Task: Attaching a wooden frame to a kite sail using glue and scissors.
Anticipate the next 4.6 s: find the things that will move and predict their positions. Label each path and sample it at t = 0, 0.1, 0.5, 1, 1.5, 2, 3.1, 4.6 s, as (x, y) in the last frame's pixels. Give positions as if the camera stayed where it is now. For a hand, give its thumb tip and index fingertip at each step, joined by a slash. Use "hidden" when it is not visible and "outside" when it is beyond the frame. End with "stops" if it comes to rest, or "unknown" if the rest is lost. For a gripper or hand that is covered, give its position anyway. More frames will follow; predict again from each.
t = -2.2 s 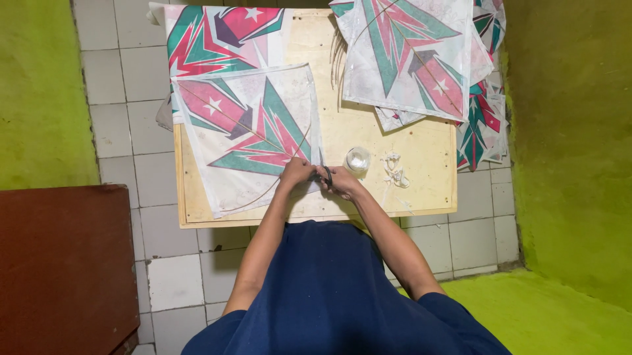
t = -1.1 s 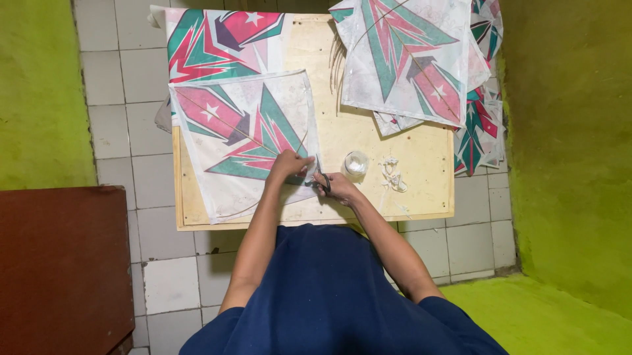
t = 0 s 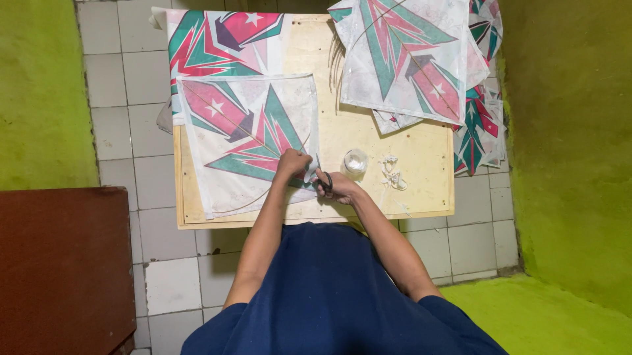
black-handled scissors: (324, 178) (323, 177) (322, 179) (322, 175) (321, 169) (321, 163) (320, 154) (319, 136)
right hand: (314, 166)/(316, 181) (313, 165)/(315, 180) (311, 168)/(314, 180) (310, 163)/(313, 178) (309, 155)/(314, 172) (308, 152)/(317, 170) (306, 141)/(315, 160) (304, 129)/(315, 143)

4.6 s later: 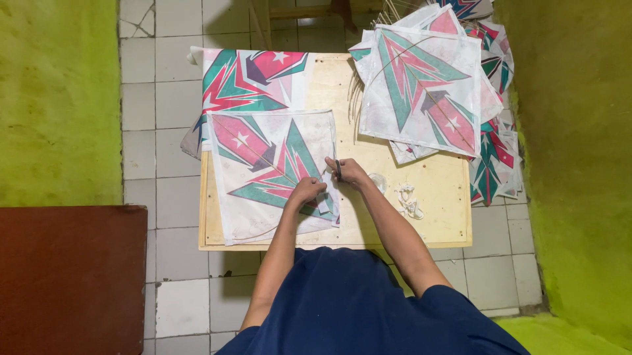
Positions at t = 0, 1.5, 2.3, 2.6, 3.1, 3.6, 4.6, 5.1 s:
white kite with pink and teal print: (275, 176) (276, 175) (274, 174) (275, 173) (264, 167) stops
black-handled scissors: (337, 165) (339, 165) (417, 197) stops
clear glue jar: (376, 183) (376, 183) (376, 183) (383, 192) (371, 196) (369, 195) (351, 192) (349, 202)
white paper strip: (324, 192) (324, 187) (383, 182) stops
left hand: (329, 188)/(322, 193) (324, 190)/(319, 194) (381, 241)/(385, 221) (315, 197)/(313, 190) (286, 203)/(289, 201) (347, 193)/(351, 176) (344, 184)/(346, 179) (343, 193)/(342, 188)
right hand: (323, 157)/(333, 171) (326, 170)/(337, 174) (429, 207)/(435, 199) (378, 202)/(392, 178) (360, 207)/(365, 176) (362, 203)/(367, 193) (339, 207)/(355, 194) (334, 214)/(346, 196)

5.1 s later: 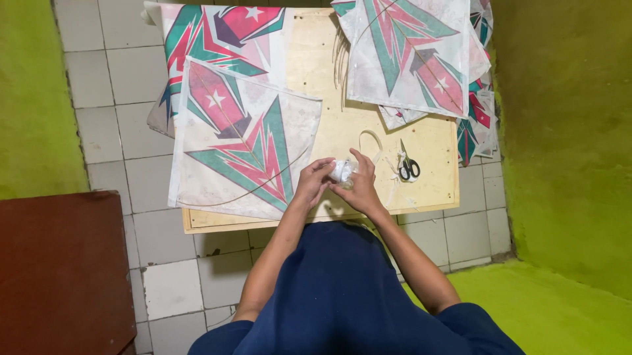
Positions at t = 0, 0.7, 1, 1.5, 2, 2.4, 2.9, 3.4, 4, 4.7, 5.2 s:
clear glue jar: (343, 173) (357, 153) (358, 146) stops
left hand: (335, 164)/(334, 159) (325, 156)/(322, 145) (324, 149)/(313, 134) (314, 163)/(311, 151) (312, 170)/(309, 154) stops
right hand: (328, 187)/(339, 168) (345, 165)/(365, 130) (351, 159)/(363, 121) (322, 164)/(316, 141) (318, 167)/(310, 149) (321, 164)/(312, 149) (326, 158)/(316, 140) (328, 156)/(312, 140) (329, 162)/(310, 147) (324, 151)/(314, 132) (322, 152)/(315, 135)

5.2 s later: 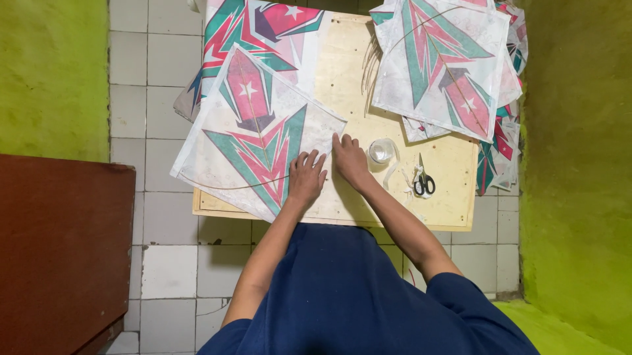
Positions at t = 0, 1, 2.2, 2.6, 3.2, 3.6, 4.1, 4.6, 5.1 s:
left hand: (326, 172)/(324, 157) (324, 171)/(323, 156) (323, 169)/(322, 156) (324, 167)/(322, 156) (322, 165)/(321, 156) (319, 165)/(322, 157) (313, 168)/(322, 159) (312, 165)/(316, 160) (302, 164)/(301, 159)
right hand: (339, 153)/(335, 136) (343, 157)/(331, 136) (343, 163)/(323, 149) (341, 166)/(324, 152) (330, 127)/(338, 129) (345, 157)/(332, 136) (342, 153)/(337, 127) (394, 165)/(405, 152) (379, 170)/(391, 152)

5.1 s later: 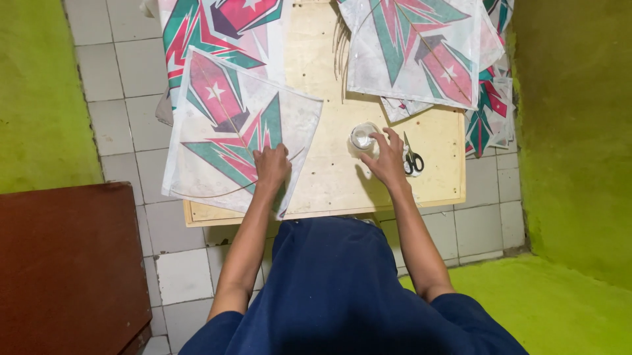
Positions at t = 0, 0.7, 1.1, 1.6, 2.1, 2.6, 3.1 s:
white kite with pink and teal print: (240, 135) (251, 130) (251, 129) (250, 134) (256, 139) stops
clear glue jar: (362, 139) (365, 135) (364, 136) (361, 138) (363, 139) (365, 138) (376, 142)
left hand: (285, 161)/(284, 156) (298, 152)/(296, 142) (302, 160)/(299, 149) (307, 174)/(299, 157) (311, 177)/(303, 160) (316, 179)/(308, 165) (321, 177)/(311, 164)
right hand: (361, 157)/(371, 136) (351, 141)/(366, 146) (352, 145)/(361, 142) (348, 146)/(356, 137) (352, 149)/(357, 143) (355, 150)/(360, 143) (367, 155)/(386, 138)

